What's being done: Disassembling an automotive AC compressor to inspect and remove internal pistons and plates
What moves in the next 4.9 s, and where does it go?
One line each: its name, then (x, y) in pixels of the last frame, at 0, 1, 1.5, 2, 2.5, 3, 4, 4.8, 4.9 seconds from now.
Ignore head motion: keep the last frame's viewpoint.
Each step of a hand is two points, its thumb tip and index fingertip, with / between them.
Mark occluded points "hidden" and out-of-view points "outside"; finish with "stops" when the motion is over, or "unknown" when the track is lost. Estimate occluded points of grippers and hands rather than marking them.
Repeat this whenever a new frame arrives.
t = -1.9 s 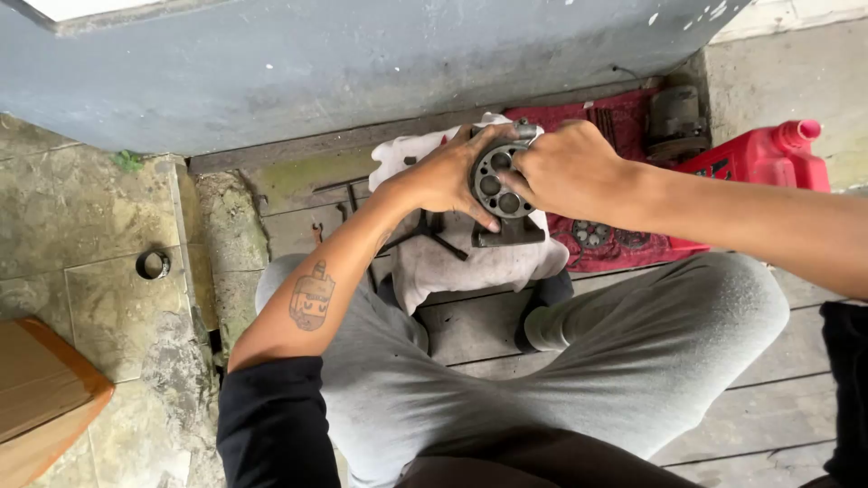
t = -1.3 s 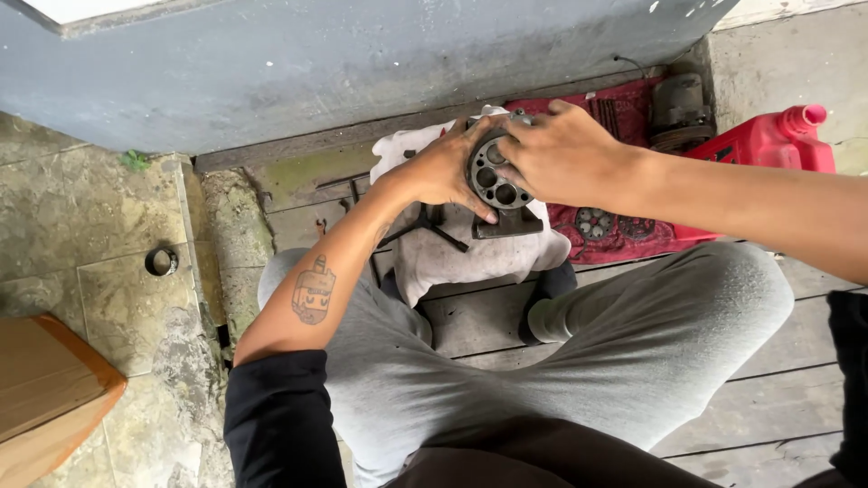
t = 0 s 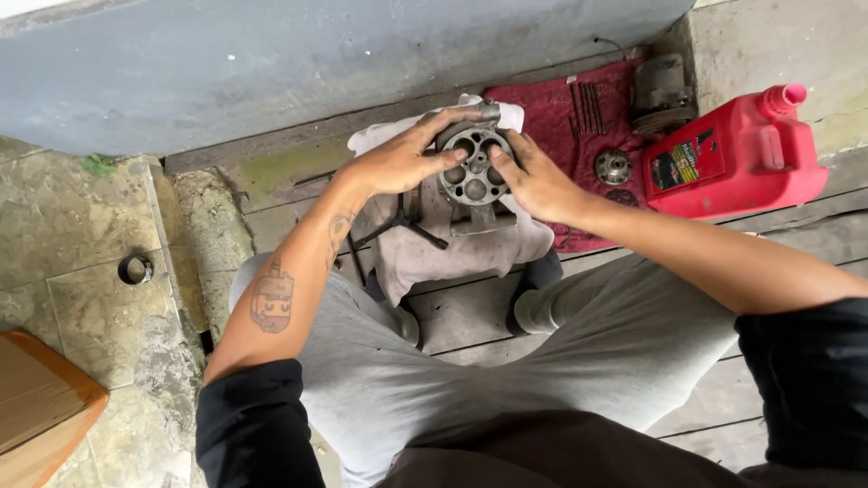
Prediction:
left hand: (471, 157)/(477, 113) (462, 126)/(484, 118) (403, 106)/(405, 84) (382, 148)/(385, 145) (435, 148)/(441, 141) (433, 144)/(440, 109) (443, 147)/(449, 122) (443, 154)/(453, 138) (445, 154)/(455, 143)
right hand: (482, 148)/(486, 141) (512, 137)/(512, 127) (477, 190)/(484, 132) (485, 185)/(491, 128) (481, 190)/(484, 135) stops

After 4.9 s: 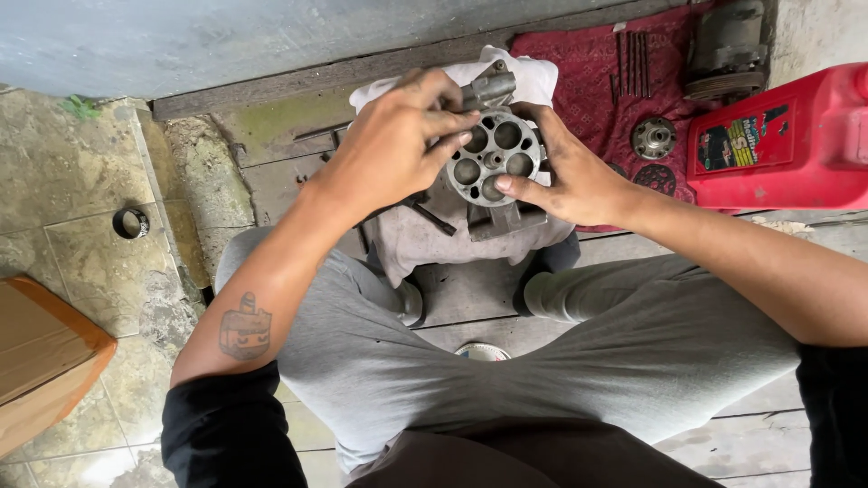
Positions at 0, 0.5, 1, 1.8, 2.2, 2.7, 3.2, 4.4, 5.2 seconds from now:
round metal AC compressor body with piston bores: (492, 159) (495, 154) (494, 162) (495, 161) (493, 162) (496, 157) (496, 147) stops
left hand: (462, 134)/(476, 121) (473, 114)/(472, 110) (460, 132)/(462, 126) (454, 145)/(457, 134) (444, 134)/(461, 120) (454, 109)/(462, 89) (446, 153)/(445, 139) (458, 139)/(469, 131) (457, 143)/(464, 89)
right hand: (504, 187)/(511, 111) (506, 182)/(512, 110) (505, 188)/(510, 114) (508, 184)/(510, 118) (506, 186)/(507, 117) (506, 180)/(503, 120) (503, 171)/(518, 122) (510, 164)/(530, 102) (507, 167)/(527, 105)

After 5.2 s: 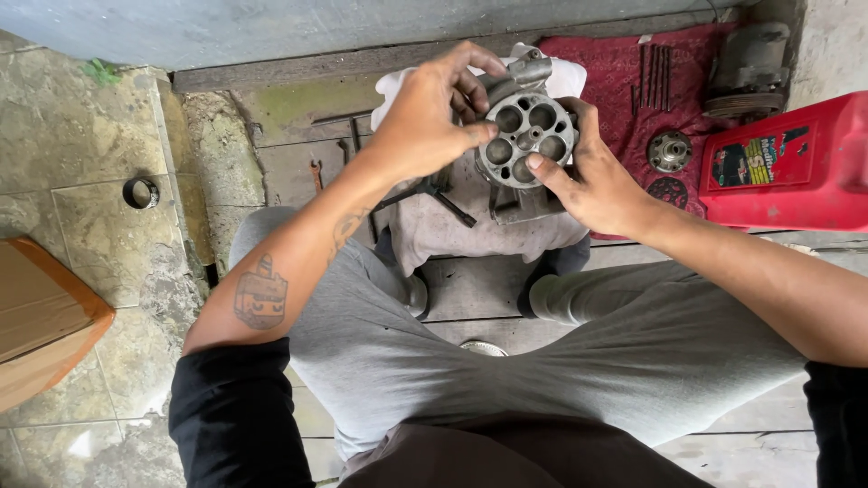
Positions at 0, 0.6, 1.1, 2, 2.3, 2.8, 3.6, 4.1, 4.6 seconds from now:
left hand: (488, 134)/(502, 80) (482, 137)/(504, 53) (482, 133)/(505, 41) (480, 133)/(504, 34) (474, 139)/(507, 31) (476, 149)/(506, 29) (480, 134)/(506, 20) (488, 139)/(506, 132) (467, 150)/(468, 138)

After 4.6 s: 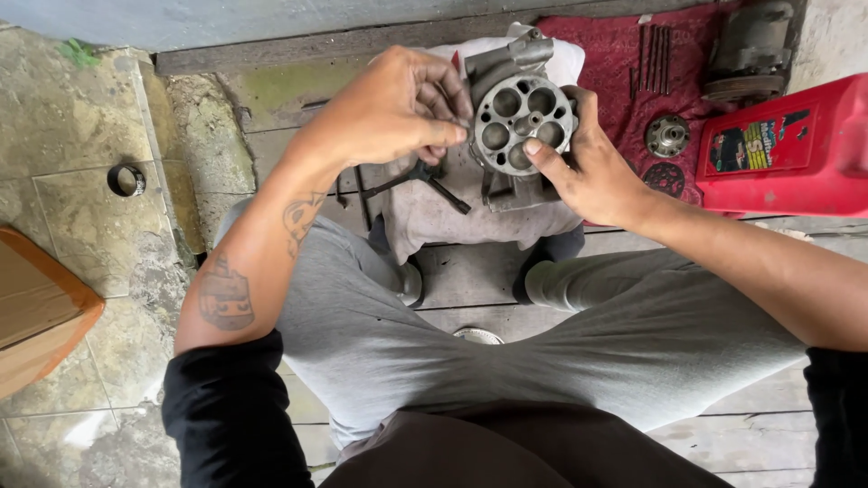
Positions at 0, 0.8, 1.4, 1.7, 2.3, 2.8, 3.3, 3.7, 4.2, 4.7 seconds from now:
round metal AC compressor body with piston bores: (522, 125) (520, 124) (516, 120) (522, 113) (514, 120) (516, 130) (512, 130) stops
small dark scrap of sandpaper: hidden hidden hidden hidden (463, 63) (547, 54) (535, 67) hidden hidden hidden
left hand: (460, 135)/(461, 123) (467, 142)/(484, 60) (470, 122)/(470, 27) (473, 121)/(483, 39) (471, 85)/(463, 50) (533, 77)/(532, 58) (526, 83)/(537, 57) (508, 65)/(524, 30) (501, 57)/(511, 38) (500, 59)/(513, 42)
right hand: (531, 148)/(556, 97) (521, 146)/(566, 120) (518, 143)/(556, 115) (530, 137)/(569, 99) (526, 141)/(563, 96) (528, 148)/(566, 56) (544, 74)/(554, 60) (542, 105)/(540, 91) (542, 103)/(535, 79) (538, 100)/(530, 77)

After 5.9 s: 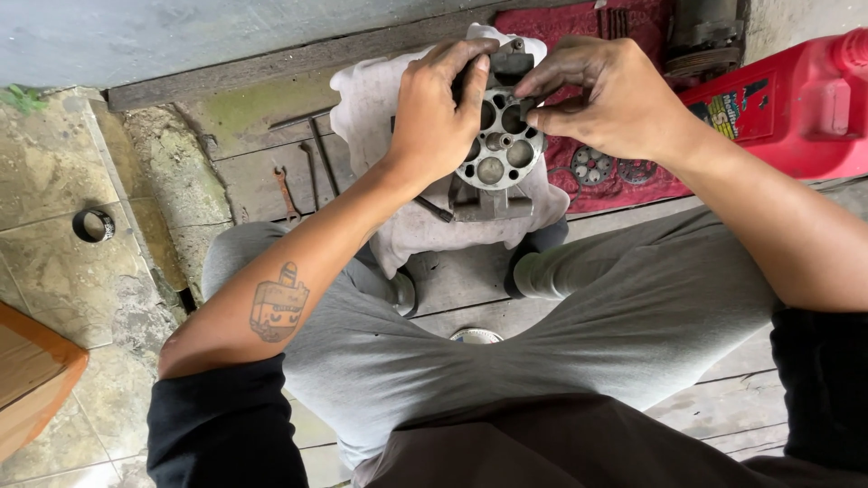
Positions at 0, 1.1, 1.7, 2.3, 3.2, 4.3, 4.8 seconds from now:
right hand: (536, 124)/(523, 95) (530, 92)/(525, 72) (522, 92)/(508, 68) (520, 96)/(521, 79) (522, 78)/(548, 47) (521, 81)/(545, 57) (529, 95)/(535, 91)

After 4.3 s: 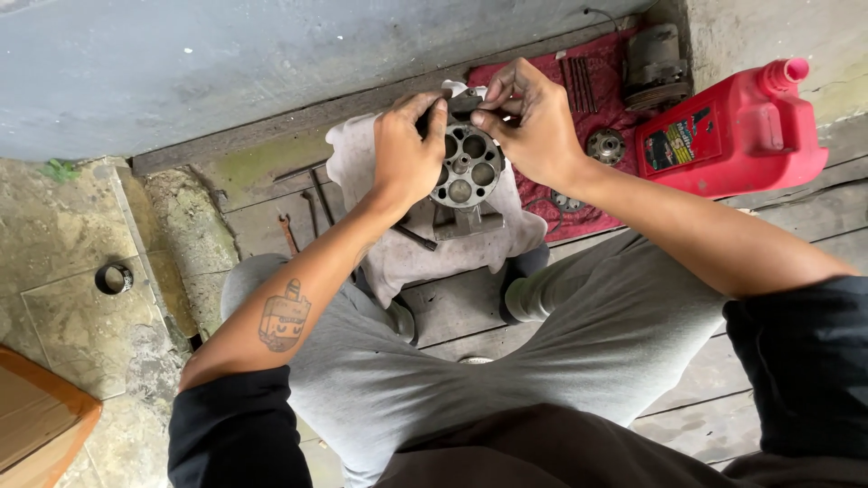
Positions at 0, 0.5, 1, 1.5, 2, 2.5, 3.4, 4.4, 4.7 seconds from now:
right hand: (479, 120)/(494, 99) (486, 130)/(488, 126) (480, 143)/(482, 103) (496, 144)/(479, 132) (505, 172)/(488, 168) (496, 172)/(498, 163) (517, 158)/(512, 148) (495, 141)/(495, 136) (482, 132)/(487, 125)

